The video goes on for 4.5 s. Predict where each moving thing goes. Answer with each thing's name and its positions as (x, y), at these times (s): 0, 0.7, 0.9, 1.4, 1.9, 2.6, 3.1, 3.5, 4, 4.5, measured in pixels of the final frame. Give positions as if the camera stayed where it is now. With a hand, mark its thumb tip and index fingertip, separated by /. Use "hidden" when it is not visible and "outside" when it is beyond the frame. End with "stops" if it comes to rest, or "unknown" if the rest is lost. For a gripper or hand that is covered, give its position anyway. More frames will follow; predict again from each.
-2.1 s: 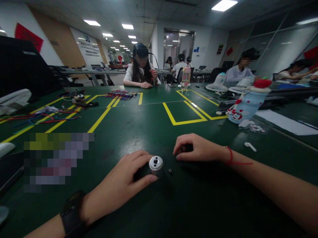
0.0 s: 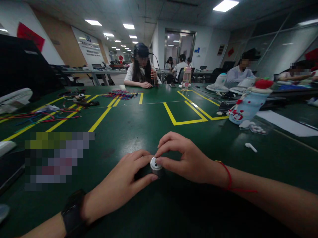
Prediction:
small metal pinion gear: (157, 159) (172, 166) (176, 169) (176, 169) (173, 159) (174, 159) (168, 160) (168, 160) (168, 145) (175, 169)
left hand: (156, 176)/(160, 165) (161, 167)/(163, 160) (161, 171)/(163, 164) (169, 173)/(171, 164) (164, 174)/(167, 163) (178, 174)/(180, 161) (176, 176)/(178, 163) (166, 178)/(170, 165) (163, 175)/(166, 162) (164, 173)/(167, 162)
right hand: (158, 163)/(156, 159) (175, 169)/(171, 165) (180, 144)/(176, 143) (191, 132)/(190, 134) (177, 163)/(175, 159) (188, 162)/(182, 158) (208, 116)/(204, 122) (193, 126)/(192, 130) (172, 147)/(169, 147) (179, 172)/(176, 170)

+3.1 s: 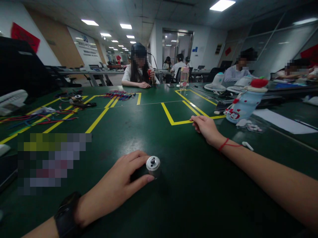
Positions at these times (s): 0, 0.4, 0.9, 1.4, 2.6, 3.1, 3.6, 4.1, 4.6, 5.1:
small metal pinion gear: (153, 161) (153, 161) (147, 146) (157, 169) (152, 176) (144, 166) (139, 163) (136, 164) (136, 164) (144, 160)
left hand: (151, 177)/(156, 164) (142, 179)/(147, 166) (140, 176)/(145, 163) (142, 174)/(147, 163) (136, 180)/(141, 169) (132, 180)/(137, 171) (137, 179)/(142, 168) (132, 182)/(138, 172) (131, 179)/(136, 170) (132, 184)/(138, 172)
right hand: (191, 117)/(189, 122) (176, 126)/(176, 131) (145, 149)/(145, 148) (157, 173)/(155, 171) (139, 163)/(138, 153) (141, 173)/(141, 167) (135, 171)/(131, 164) (177, 122)/(175, 126) (150, 142)/(148, 143) (142, 165)/(143, 163)

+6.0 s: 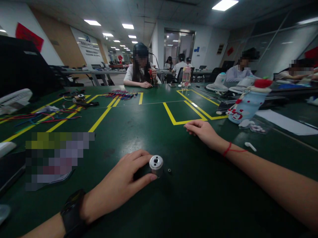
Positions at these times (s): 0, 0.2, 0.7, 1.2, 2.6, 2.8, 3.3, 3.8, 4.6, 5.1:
small metal pinion gear: (169, 171) (169, 171) (161, 151) (159, 157) (168, 158) (169, 166) (173, 169) (173, 169) (159, 155) (160, 158)
left hand: (156, 175)/(158, 168) (156, 174)/(158, 167) (157, 170)/(160, 162) (159, 171)/(161, 163) (158, 171)/(161, 162) (158, 170)/(161, 161) (159, 172)/(162, 165) (160, 174)/(163, 164) (158, 170)/(160, 162) (161, 175)/(163, 165)
right hand: (185, 126)/(184, 129) (182, 134)/(181, 136) (164, 153)/(162, 150) (170, 141)/(168, 141) (170, 160)/(168, 158) (173, 169)/(169, 167) (182, 132)/(181, 133) (181, 142)/(180, 141) (161, 158)/(159, 153) (187, 122)/(184, 128)

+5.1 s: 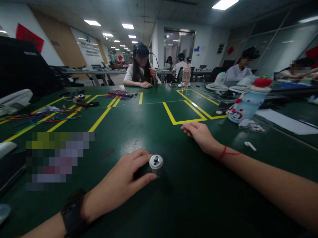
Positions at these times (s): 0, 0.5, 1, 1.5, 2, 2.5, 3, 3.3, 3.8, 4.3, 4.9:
small metal pinion gear: (156, 159) (156, 159) (166, 153) (166, 165) (158, 173) (158, 173) (154, 171) (147, 152) (147, 157) (147, 157) (143, 154)
left hand: (156, 175)/(158, 166) (154, 174)/(157, 166) (157, 173)/(161, 163) (153, 171)/(156, 159) (141, 181)/(139, 169) (136, 183)/(137, 169) (133, 178)/(137, 166) (137, 174)/(141, 161) (146, 172)/(147, 164) (144, 176)/(146, 169) (143, 174)/(145, 167)
right hand: (183, 122)/(181, 128) (173, 135)/(173, 137) (168, 157)/(166, 154) (169, 170)/(166, 166) (162, 181)/(158, 170) (178, 119)/(183, 128) (156, 179)/(155, 170) (145, 154)/(148, 151) (157, 144)/(156, 143) (180, 120)/(179, 125) (144, 155)/(142, 153)

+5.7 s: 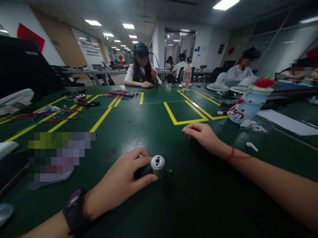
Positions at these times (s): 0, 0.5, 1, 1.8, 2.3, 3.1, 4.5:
small metal pinion gear: (171, 172) (171, 172) (163, 153) (164, 159) (164, 159) (174, 163) (166, 151)
left hand: (156, 176)/(157, 170) (161, 177)/(161, 170) (159, 174)/(160, 167) (177, 176)/(176, 169) (163, 175)/(164, 168) (166, 169)/(168, 162) (160, 172)/(161, 166)
right hand: (183, 131)/(183, 133) (184, 145)/(183, 142) (167, 156)/(164, 151) (191, 139)/(185, 139) (184, 131)/(183, 134) (180, 164)/(177, 161) (170, 155)/(167, 151)

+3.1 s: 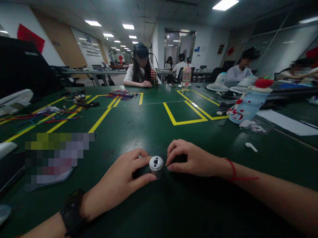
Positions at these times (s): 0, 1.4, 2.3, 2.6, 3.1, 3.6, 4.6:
small metal pinion gear: (167, 167) (157, 156) (151, 169) (151, 169) (155, 157) (163, 170) (169, 179)
left hand: (155, 175)/(158, 167) (148, 179)/(150, 172) (150, 184)/(153, 177) (148, 188)/(151, 180) (151, 188)/(152, 180) (149, 174)/(151, 168) (153, 183)/(155, 176)
right hand: (170, 170)/(167, 167) (158, 161)/(155, 157) (187, 125)/(184, 130) (172, 145)/(172, 147) (156, 165)/(155, 160) (167, 173)/(163, 171) (181, 138)/(180, 138)

